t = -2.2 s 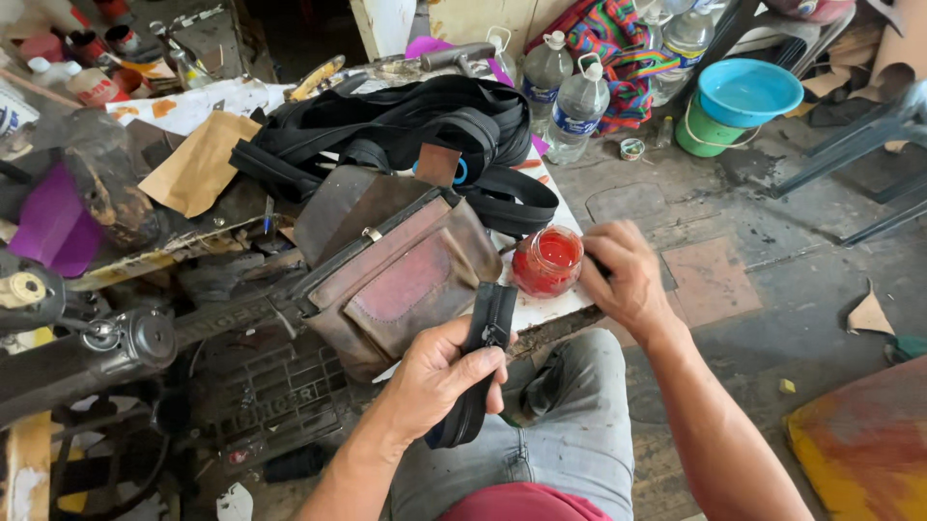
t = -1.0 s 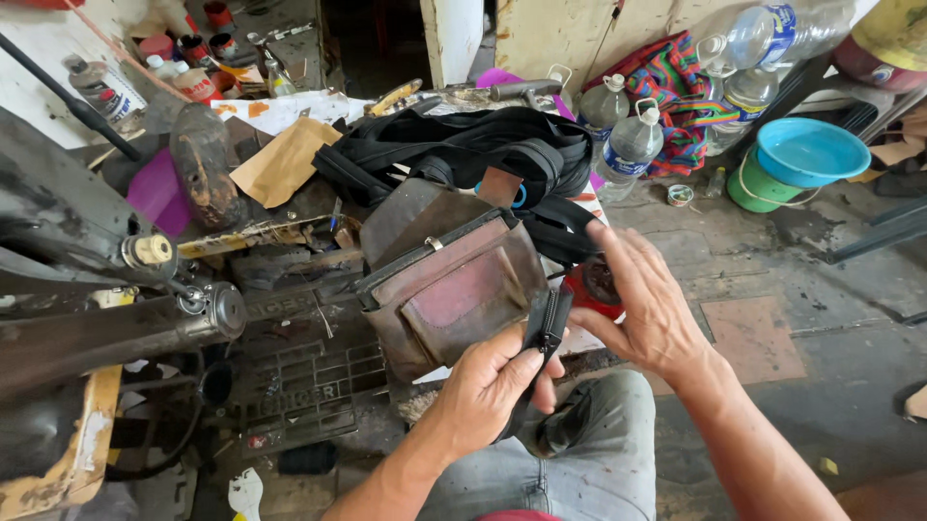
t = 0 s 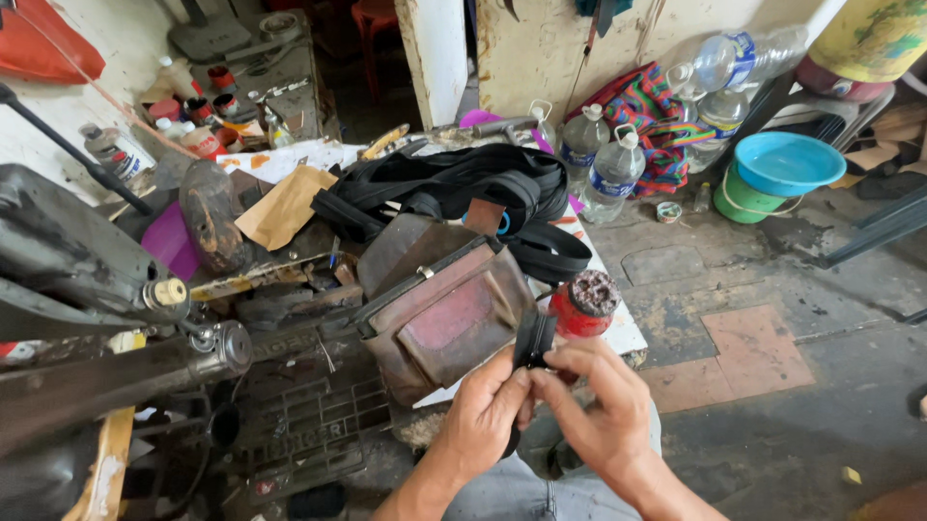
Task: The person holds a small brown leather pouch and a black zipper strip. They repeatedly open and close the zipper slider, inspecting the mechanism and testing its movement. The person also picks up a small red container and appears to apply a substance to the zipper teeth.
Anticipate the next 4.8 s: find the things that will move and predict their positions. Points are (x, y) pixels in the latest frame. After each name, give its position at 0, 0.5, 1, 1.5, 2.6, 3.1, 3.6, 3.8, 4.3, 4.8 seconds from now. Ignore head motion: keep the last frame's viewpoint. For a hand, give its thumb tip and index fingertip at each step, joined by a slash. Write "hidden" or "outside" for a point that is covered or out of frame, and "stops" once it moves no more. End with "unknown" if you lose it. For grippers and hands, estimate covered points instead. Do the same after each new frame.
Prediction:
black zipper strip with slider: (530, 362) (529, 384) (531, 384) (544, 371) (563, 380) (558, 381) (557, 382) (559, 394) (562, 404) (569, 400)
left hand: (528, 369)/(547, 370) (541, 391)/(567, 391) (543, 388)/(567, 394) (536, 394)/(553, 414) (563, 384)/(577, 362) (570, 387)/(574, 371) (570, 386)/(567, 370) (569, 385)/(564, 379) (571, 379)/(562, 382) (569, 382)/(578, 345)
right hand: (537, 374)/(550, 360) (557, 357)/(559, 355) (555, 354)/(553, 348) (577, 343)/(578, 340) (587, 369)/(592, 369) (584, 375)/(589, 374) (584, 376)/(588, 377) (584, 376)/(585, 377) (587, 372)/(590, 376) (587, 378)/(597, 355)

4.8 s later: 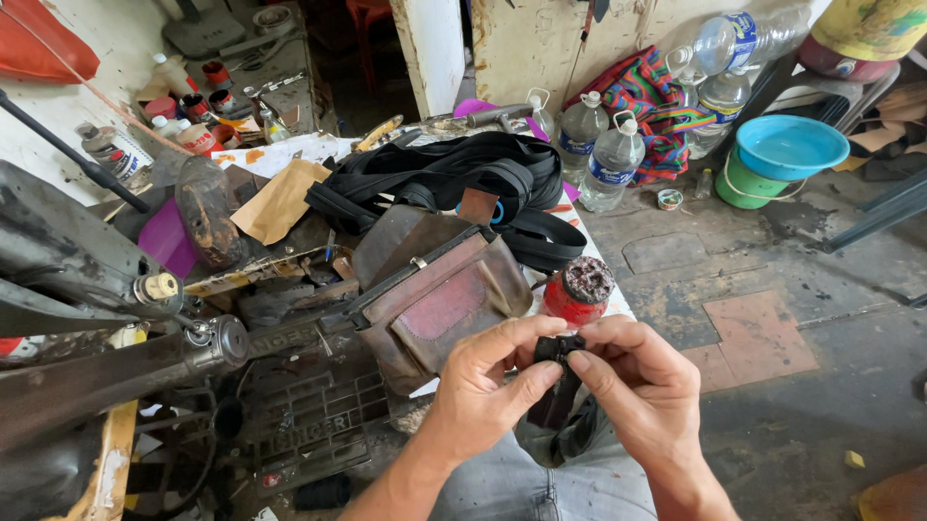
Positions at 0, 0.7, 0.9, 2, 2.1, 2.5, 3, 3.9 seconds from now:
black zipper strip with slider: (558, 385) (559, 369) (559, 365) (556, 376) (556, 376) (559, 380) (559, 384) (567, 390)
right hand: (577, 363)/(586, 340) (575, 369)/(578, 366) (572, 367)/(578, 333) (572, 363)/(578, 324) (571, 363)/(574, 327) (572, 362)/(574, 330) (573, 365)/(576, 339) (580, 364)/(581, 335)

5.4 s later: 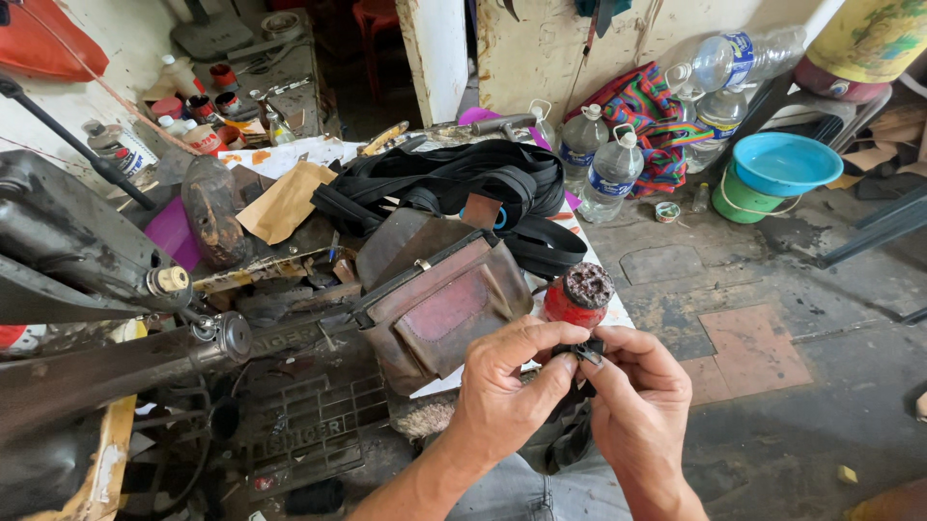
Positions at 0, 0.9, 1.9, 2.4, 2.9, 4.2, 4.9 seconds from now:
left hand: (568, 358)/(587, 334) (573, 359)/(587, 335) (581, 360)/(588, 338) (579, 356)/(590, 335) (576, 354)/(585, 326) (577, 345)/(586, 332) (592, 360)/(600, 334)
right hand: (589, 362)/(603, 335) (595, 362)/(610, 335) (596, 364)/(611, 333) (598, 363)/(612, 333) (595, 363)/(609, 331) (595, 358)/(612, 337) (613, 361)/(635, 332)

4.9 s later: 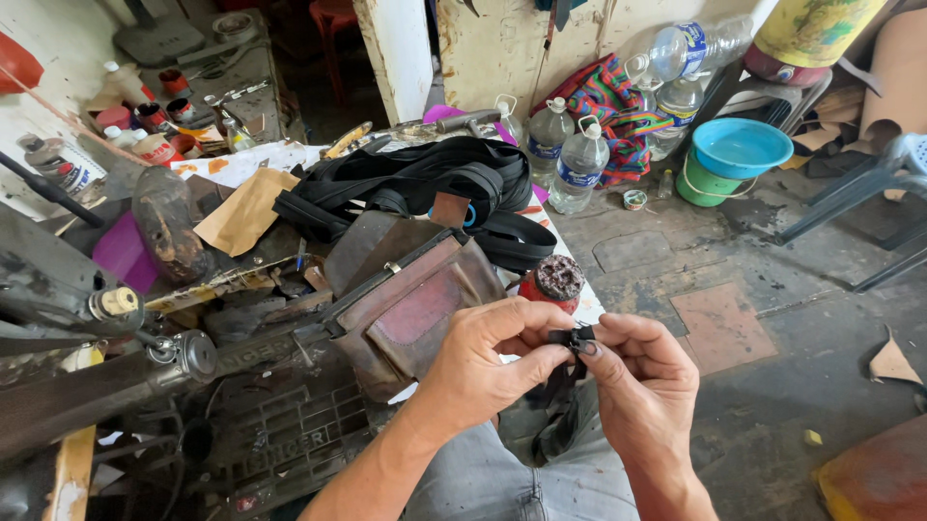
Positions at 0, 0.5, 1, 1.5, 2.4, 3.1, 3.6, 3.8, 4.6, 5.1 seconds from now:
black zipper strip with slider: (563, 382) (551, 374) (556, 372) (546, 370) (561, 381) (553, 370) (562, 345) stops
left hand: (565, 353)/(571, 326) (559, 344)/(563, 324) (525, 326)/(565, 315) (552, 316)/(557, 333) (577, 295)/(581, 281) (582, 283)/(588, 272) (574, 357)/(566, 304) (571, 362)/(567, 316) (565, 361)/(568, 337) (564, 361)/(568, 340)
right hand: (587, 352)/(606, 322) (572, 354)/(581, 335) (589, 350)/(593, 347) (573, 363)/(572, 358) (576, 325)/(576, 326) (579, 329)/(576, 345) (597, 316)/(588, 319) (596, 327)/(598, 325) (589, 341)/(599, 339) (582, 348)/(596, 342)

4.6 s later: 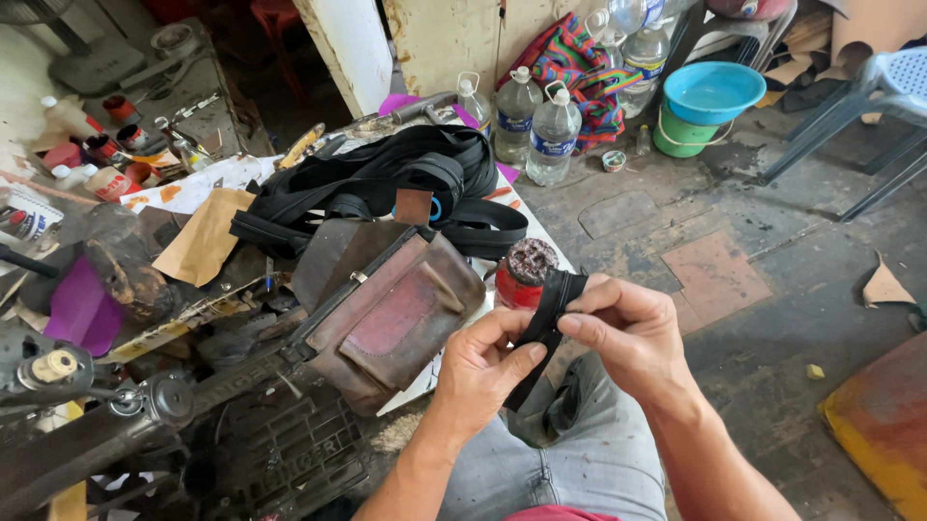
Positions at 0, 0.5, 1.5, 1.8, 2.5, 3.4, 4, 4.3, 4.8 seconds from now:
black zipper strip with slider: (543, 330) (540, 333) (551, 333) (549, 334) (554, 345) (560, 366) (556, 370) (555, 373) (560, 380)
left hand: (545, 349)/(545, 324) (544, 349)/(545, 327) (553, 360)/(555, 330) (550, 360)/(553, 333) (555, 372)/(557, 359) (558, 344)/(564, 317) (556, 344)/(562, 318) (553, 343)/(561, 319) (559, 345)/(566, 328)
right hand: (566, 326)/(576, 322) (560, 334)/(573, 325) (577, 304)/(580, 297) (574, 307)/(577, 301) (580, 298)/(585, 287) (578, 345)/(586, 337) (574, 344)/(582, 338) (579, 349)/(588, 327) (580, 353)/(587, 322)

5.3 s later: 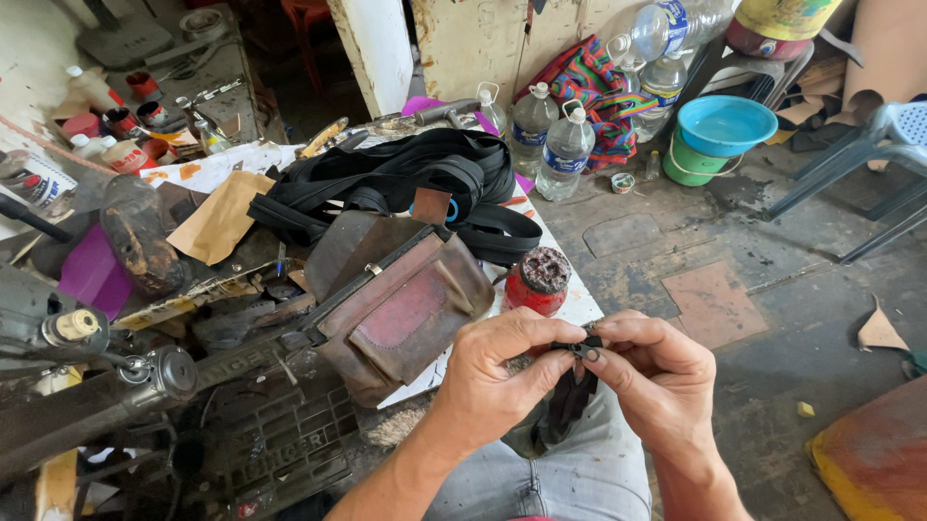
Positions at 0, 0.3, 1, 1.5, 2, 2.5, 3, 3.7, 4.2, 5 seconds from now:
right hand: (591, 363)/(603, 339) (590, 362)/(605, 339) (586, 353)/(603, 329) (585, 351)/(598, 334) (583, 355)/(594, 329) (588, 356)/(596, 333) (590, 352)/(600, 334) (590, 350)/(618, 313) (593, 351)/(614, 324) (593, 362)/(611, 335)

